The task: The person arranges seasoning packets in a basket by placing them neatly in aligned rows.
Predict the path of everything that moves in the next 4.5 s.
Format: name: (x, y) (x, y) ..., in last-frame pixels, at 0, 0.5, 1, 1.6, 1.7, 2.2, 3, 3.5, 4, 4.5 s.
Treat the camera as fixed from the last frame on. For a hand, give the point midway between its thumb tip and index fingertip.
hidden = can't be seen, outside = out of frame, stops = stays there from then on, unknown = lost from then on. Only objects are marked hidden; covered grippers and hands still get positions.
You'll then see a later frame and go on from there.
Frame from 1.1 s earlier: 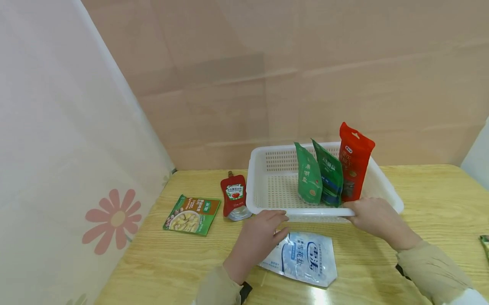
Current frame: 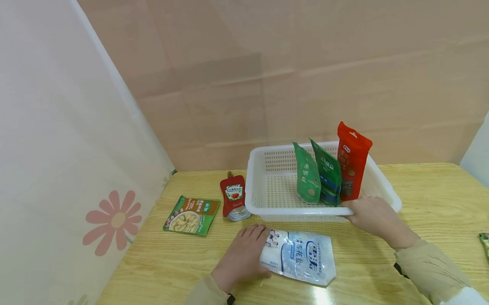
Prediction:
white and blue salt pouch: (296, 256) (294, 254) (293, 255) (294, 254) (294, 254) (295, 253) (299, 233) (290, 217) (288, 215) (296, 218)
left hand: (276, 253) (272, 244) (272, 249) (274, 250) (275, 250) (277, 250) (278, 239) (274, 230) (274, 230) (281, 235)
right hand: (349, 218) (349, 218) (349, 217) (350, 217) (350, 218) (350, 218) (348, 218) (347, 219) (345, 189) (325, 189)

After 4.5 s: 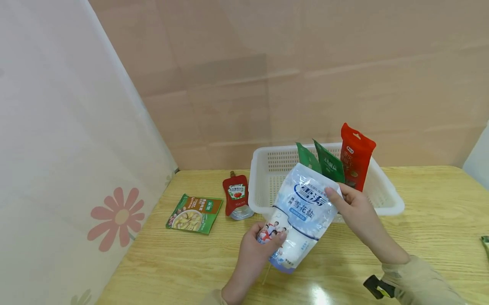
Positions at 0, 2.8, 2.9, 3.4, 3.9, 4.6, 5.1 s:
white and blue salt pouch: (300, 217) (314, 214) (314, 212) (320, 203) (314, 204) (288, 194) (252, 186)
left hand: (284, 234) (292, 225) (292, 222) (301, 223) (288, 212) (274, 208) (269, 205)

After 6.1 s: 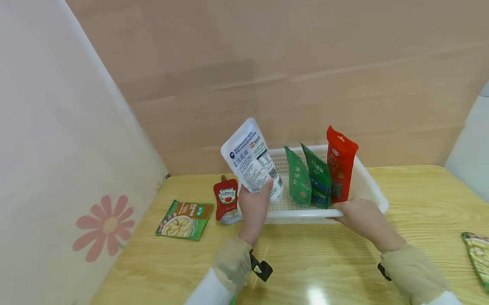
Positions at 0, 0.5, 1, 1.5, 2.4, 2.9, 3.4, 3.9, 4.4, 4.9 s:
white and blue salt pouch: (253, 161) (257, 161) (260, 159) (268, 160) (268, 167) (270, 171) (274, 171) (279, 170) stops
left hand: (270, 175) (274, 167) (272, 165) (273, 166) (273, 171) (275, 172) (278, 172) (285, 175) (287, 182) (287, 184)

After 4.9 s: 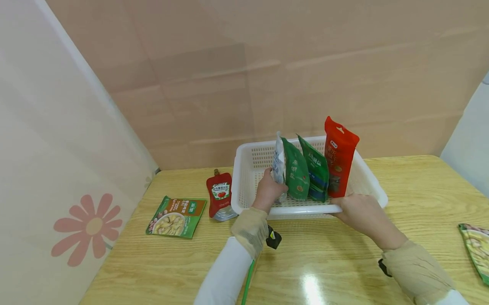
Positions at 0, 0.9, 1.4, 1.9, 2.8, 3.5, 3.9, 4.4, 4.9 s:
left hand: (283, 179) (284, 179) (284, 179) (285, 180) (284, 178) (290, 157) (285, 166) (259, 174) (211, 179)

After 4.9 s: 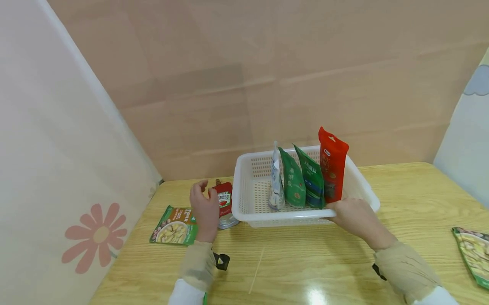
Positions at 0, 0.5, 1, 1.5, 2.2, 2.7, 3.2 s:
red Heinz ketchup pouch: (224, 203) (224, 203) (222, 203) (222, 204) (221, 204) (209, 206) (207, 183)
left hand: (212, 187) (214, 202) (218, 206) (227, 213) (227, 213) (208, 213) (206, 197)

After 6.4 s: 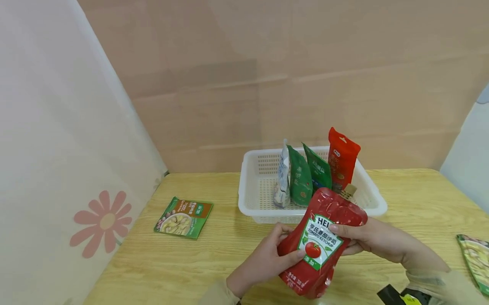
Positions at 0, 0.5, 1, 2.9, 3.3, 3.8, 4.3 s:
red Heinz ketchup pouch: (321, 240) (320, 227) (322, 209) (301, 214) (270, 197) (257, 171) (249, 162)
left hand: (308, 246) (308, 232) (309, 229) (285, 216) (270, 203) (266, 183) (261, 171)
right hand: (335, 228) (333, 218) (343, 202) (336, 221) stops

